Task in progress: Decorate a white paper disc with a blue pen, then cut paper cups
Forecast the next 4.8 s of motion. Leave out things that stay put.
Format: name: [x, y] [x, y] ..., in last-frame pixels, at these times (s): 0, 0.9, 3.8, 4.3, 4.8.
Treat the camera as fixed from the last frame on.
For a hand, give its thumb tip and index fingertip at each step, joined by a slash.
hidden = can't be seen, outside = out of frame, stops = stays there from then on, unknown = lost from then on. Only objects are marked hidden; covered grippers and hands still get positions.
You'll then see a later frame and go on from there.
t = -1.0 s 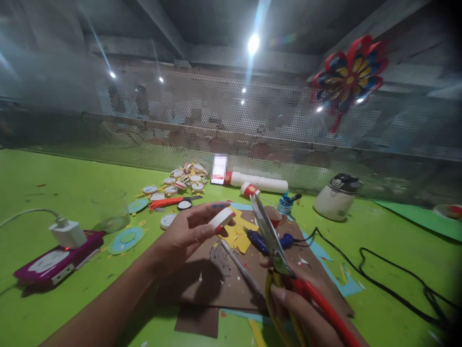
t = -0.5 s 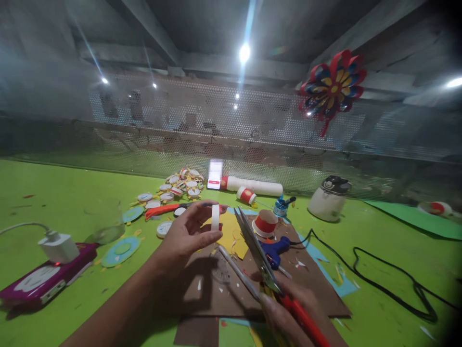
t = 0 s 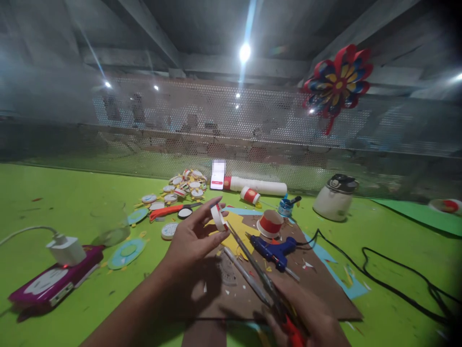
white paper cup base with red trim: [218, 218] [221, 221] [227, 227] [227, 228] [225, 224]
scissors with red and yellow handles: [273, 294] [272, 291] hidden [275, 290] [294, 283]
left hand: [228, 233]/[221, 198] [223, 232]/[224, 202] [224, 239]/[229, 206] [226, 242]/[230, 206] [231, 238]/[226, 211]

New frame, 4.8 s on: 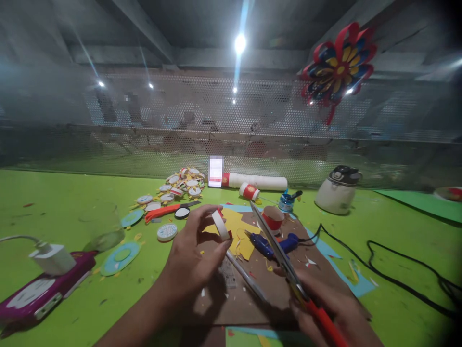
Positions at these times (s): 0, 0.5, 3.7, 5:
white paper cup base with red trim: [221, 225] [222, 226] [229, 243] [209, 224]
scissors with red and yellow handles: [297, 285] [294, 274] [281, 226] [292, 276]
left hand: [228, 239]/[221, 211] [232, 239]/[225, 206] [219, 228]/[237, 219] [199, 212]/[217, 213]
right hand: [294, 300]/[276, 276] [287, 293]/[270, 272] [265, 233]/[257, 222] [278, 286]/[273, 269]

